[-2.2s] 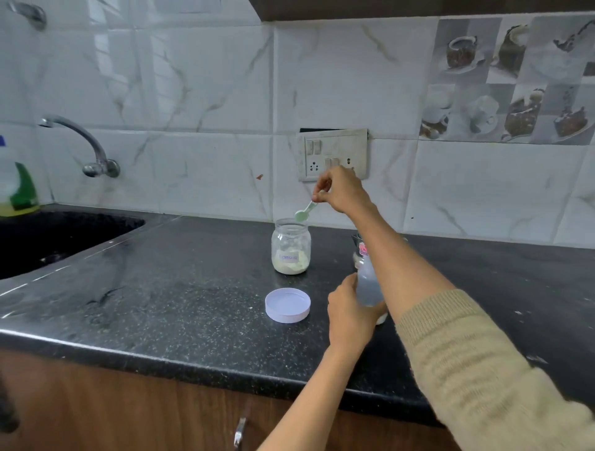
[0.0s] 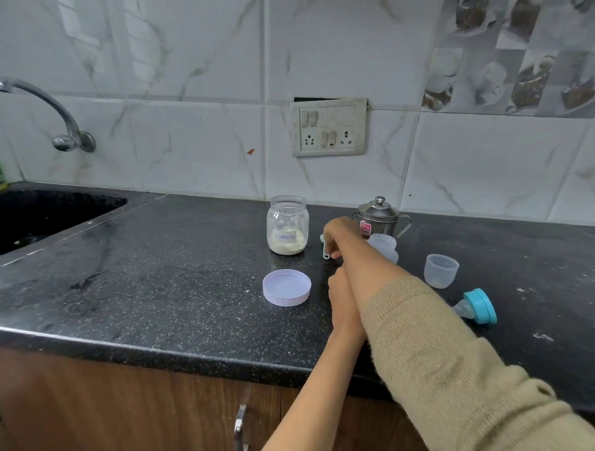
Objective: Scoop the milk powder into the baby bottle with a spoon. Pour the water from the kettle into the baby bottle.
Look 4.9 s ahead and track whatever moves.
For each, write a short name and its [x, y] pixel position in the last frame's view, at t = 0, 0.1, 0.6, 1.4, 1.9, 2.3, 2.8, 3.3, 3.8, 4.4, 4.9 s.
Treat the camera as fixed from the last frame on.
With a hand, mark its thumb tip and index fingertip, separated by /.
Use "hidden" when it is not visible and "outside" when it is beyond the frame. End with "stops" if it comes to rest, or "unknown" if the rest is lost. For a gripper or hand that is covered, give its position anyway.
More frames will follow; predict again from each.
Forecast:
small steel kettle: [377, 223] [377, 223] [377, 223] [380, 224] [382, 224] [381, 224] [382, 224] [383, 225] [408, 203] [443, 229] [436, 243]
left hand: [356, 267]/[358, 263] [356, 267]/[358, 266] [400, 282]/[371, 260] [397, 280]/[368, 257] [397, 280]/[370, 257] [398, 281]/[372, 257] [398, 281]/[371, 257] [398, 280]/[369, 255] [393, 279]/[366, 258] stops
right hand: [326, 250]/[329, 249] [326, 250]/[328, 248] [381, 164]/[386, 163] [399, 217]/[397, 221] [399, 211]/[394, 219] [395, 205]/[389, 220] [396, 210]/[393, 218] [397, 209]/[391, 215] [425, 165]/[422, 186] [446, 193]/[465, 196] [432, 201]/[444, 203]

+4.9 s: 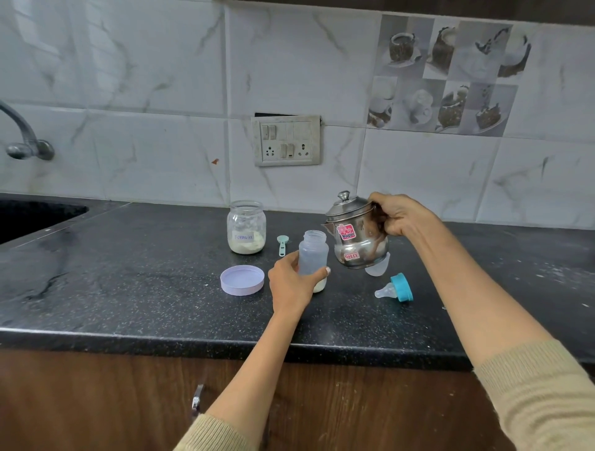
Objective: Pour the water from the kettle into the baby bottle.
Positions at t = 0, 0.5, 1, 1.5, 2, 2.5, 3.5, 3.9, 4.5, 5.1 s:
right hand: [364, 203]/[372, 204] [358, 200]/[364, 202] [356, 194]/[362, 199] [351, 190]/[353, 195] stops

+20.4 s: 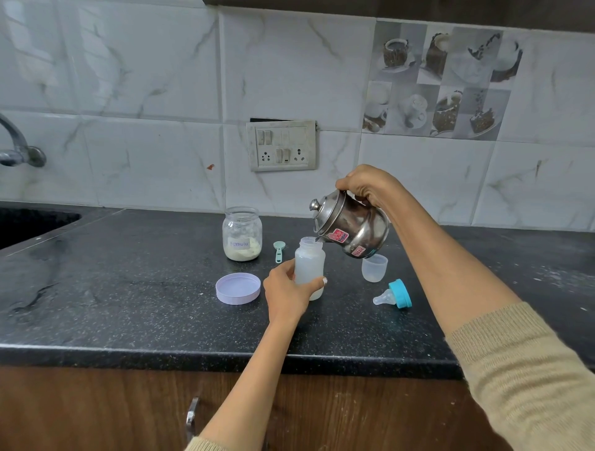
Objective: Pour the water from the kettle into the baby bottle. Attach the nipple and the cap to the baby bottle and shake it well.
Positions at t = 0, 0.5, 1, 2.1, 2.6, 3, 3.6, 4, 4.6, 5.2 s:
small steel kettle: [352, 224] [352, 225] [352, 224] [352, 225] [352, 225] [352, 225] [352, 220] [340, 217] [319, 231] [319, 236]
right hand: [338, 186]/[341, 191] [337, 187]/[344, 191] [337, 186]/[345, 190] [337, 187]/[344, 191] [335, 185]/[342, 189] [338, 186]/[344, 191] [354, 185]/[358, 191] [357, 195]/[359, 196] [338, 219]/[336, 219] [336, 224]/[330, 224]

